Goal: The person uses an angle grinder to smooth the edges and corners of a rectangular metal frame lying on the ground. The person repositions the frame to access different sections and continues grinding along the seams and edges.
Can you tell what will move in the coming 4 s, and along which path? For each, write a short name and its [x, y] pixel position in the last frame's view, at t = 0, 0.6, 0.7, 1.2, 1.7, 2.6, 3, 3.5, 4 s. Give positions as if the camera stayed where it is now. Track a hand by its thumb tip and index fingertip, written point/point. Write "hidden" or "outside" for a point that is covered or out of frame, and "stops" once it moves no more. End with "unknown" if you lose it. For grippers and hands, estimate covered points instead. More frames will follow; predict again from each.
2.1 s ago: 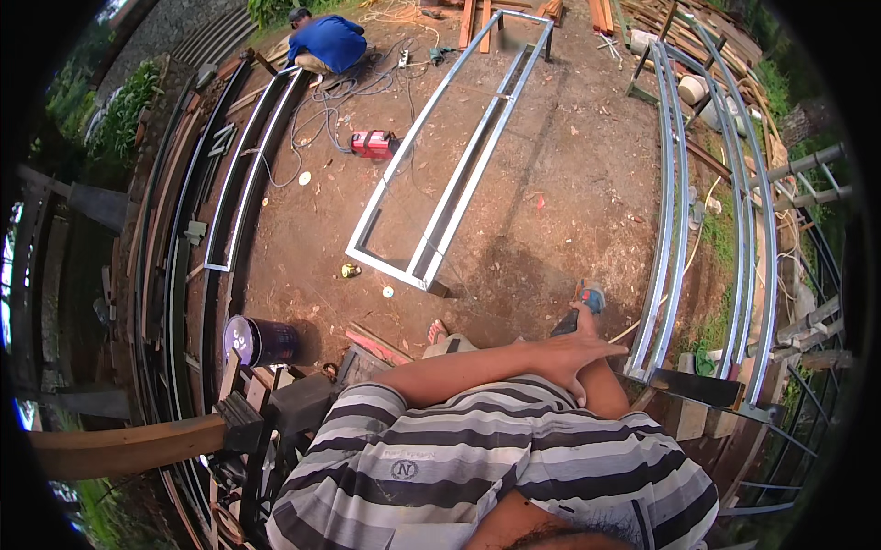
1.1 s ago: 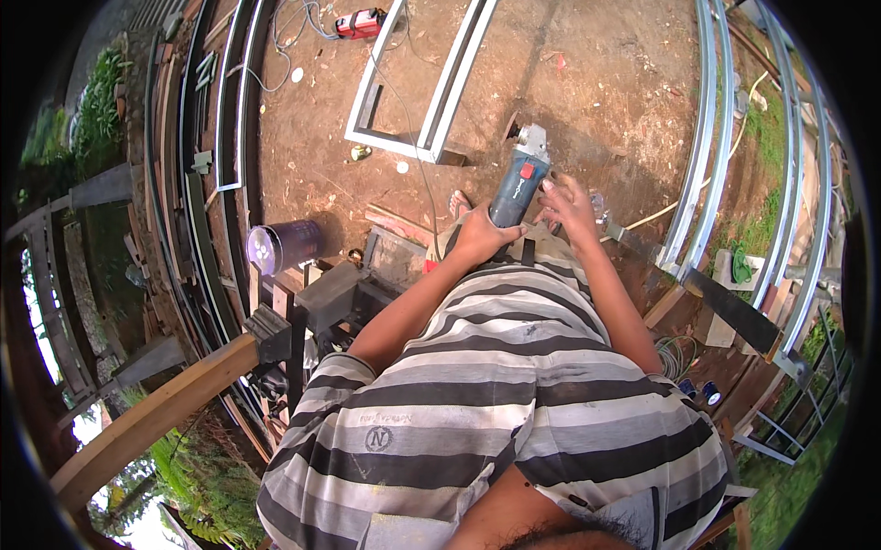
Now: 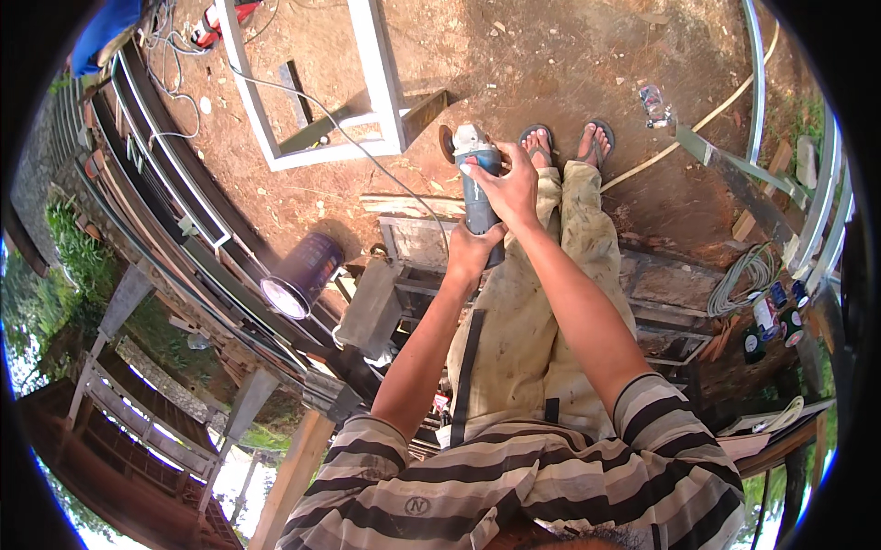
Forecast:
blue corded angle grinder: [478, 181] [466, 165] [456, 167] [439, 166] [430, 167] [435, 169] [432, 170] [430, 164] [430, 177]
left hand: [505, 227]/[493, 217] [489, 258]/[480, 238] [469, 301]/[448, 275] [431, 252]/[408, 234] [446, 188]/[429, 193] [445, 191]/[436, 199] [443, 189]/[434, 198] [440, 185]/[429, 194] [443, 198]/[432, 205]
right hand: [470, 168]/[496, 146] [454, 191]/[461, 181] [443, 192]/[452, 181] [428, 196]/[441, 184] [416, 199]/[437, 187] [424, 203]/[441, 192] [419, 203]/[438, 189] [421, 197]/[438, 186] [429, 205]/[439, 198]

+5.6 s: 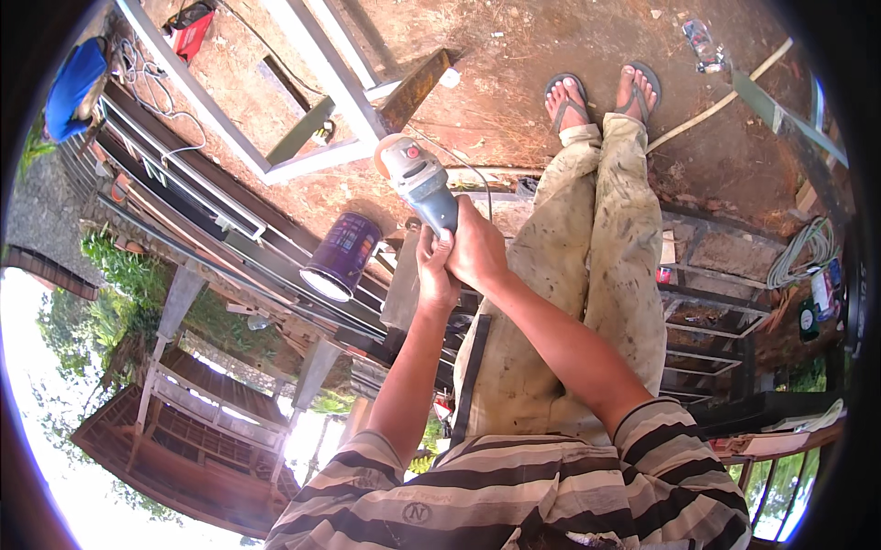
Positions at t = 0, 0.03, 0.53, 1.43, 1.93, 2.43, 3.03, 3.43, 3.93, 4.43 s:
blue corded angle grinder: [427, 191] [427, 191] [406, 205] [387, 190] [391, 189] [392, 188] [391, 187] [391, 188] [402, 194] [408, 196]
left hand: [450, 232]/[447, 214] [450, 233]/[447, 215] [432, 240]/[434, 218] [413, 228]/[417, 206] [413, 225]/[419, 205] [414, 223]/[420, 203] [413, 221]/[420, 204] [415, 221]/[422, 204] [425, 231]/[431, 209] [430, 234]/[435, 213]
right hand: [438, 239]/[459, 216] [440, 239]/[460, 217] [430, 244]/[445, 217] [415, 233]/[426, 203] [416, 230]/[428, 197] [415, 229]/[429, 197] [414, 228]/[429, 197] [418, 227]/[432, 197] [426, 235]/[439, 202] [433, 238]/[446, 205]

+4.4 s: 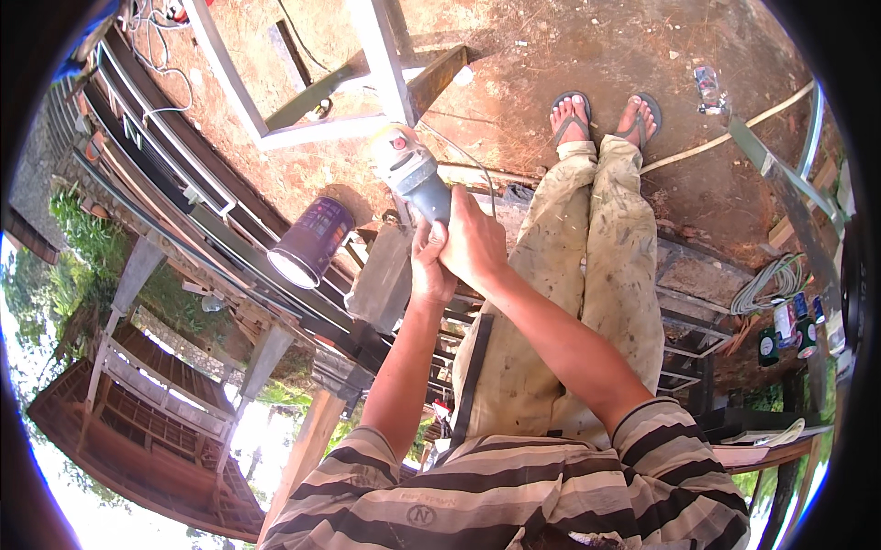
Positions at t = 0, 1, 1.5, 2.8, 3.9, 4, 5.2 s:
blue corded angle grinder: [418, 181] [451, 179] [448, 181] [453, 155] [450, 145] [448, 148] [453, 157]
left hand: [438, 222]/[442, 203] [465, 212]/[447, 206] [460, 216]/[444, 211] [466, 184]/[457, 187] [463, 176]/[453, 176] [462, 177]/[453, 178] [469, 179]/[464, 180]
right hand: [439, 227]/[456, 196] [436, 219]/[460, 197] [436, 222]/[458, 205] [447, 194]/[465, 185] [448, 184]/[465, 173] [448, 185]/[465, 174] [452, 192]/[461, 181]

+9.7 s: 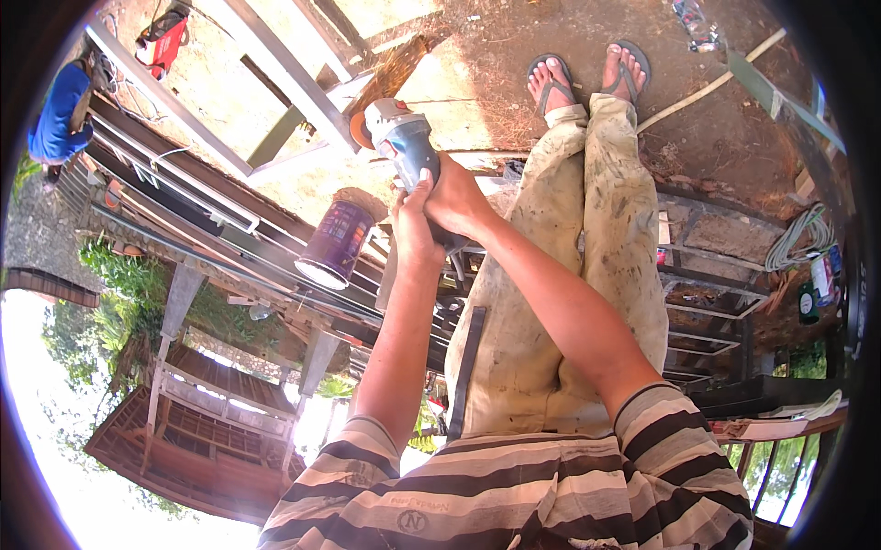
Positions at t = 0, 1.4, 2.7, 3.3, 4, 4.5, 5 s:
left hand: [425, 173]/[430, 171] [413, 195]/[417, 190] [404, 182]/[411, 174] [404, 190]/[413, 183] [402, 191]/[412, 185] [400, 186]/[412, 181] [400, 181]/[413, 177]
right hand: [416, 187]/[431, 173] [405, 203]/[427, 187] [395, 191]/[421, 173] [398, 198]/[422, 182] [397, 199]/[421, 186] [397, 197]/[420, 183] [398, 192]/[421, 175]

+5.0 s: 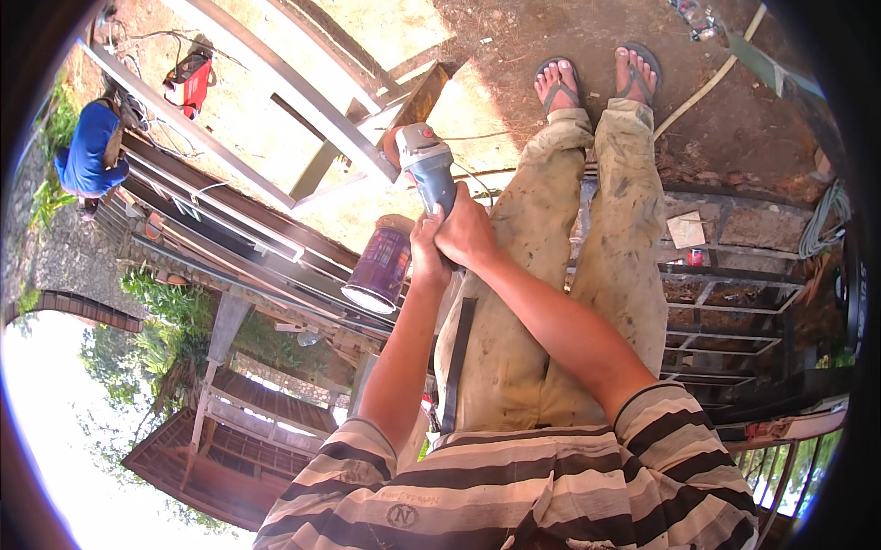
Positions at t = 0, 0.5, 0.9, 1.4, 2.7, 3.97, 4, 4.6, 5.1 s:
blue corded angle grinder: [431, 175] [439, 190] [444, 192] [440, 196] [441, 191] stops
left hand: [434, 206]/[447, 201] [444, 223]/[455, 217] [448, 224]/[457, 218] [446, 230]/[451, 220] [448, 224]/[453, 215] stops
right hand: [433, 215]/[454, 199] [440, 235]/[461, 214] [441, 234]/[463, 218] [436, 239]/[459, 218] [440, 232]/[460, 212] [437, 227]/[454, 208] [437, 227]/[454, 208] [436, 230]/[456, 206] [438, 230]/[459, 213]

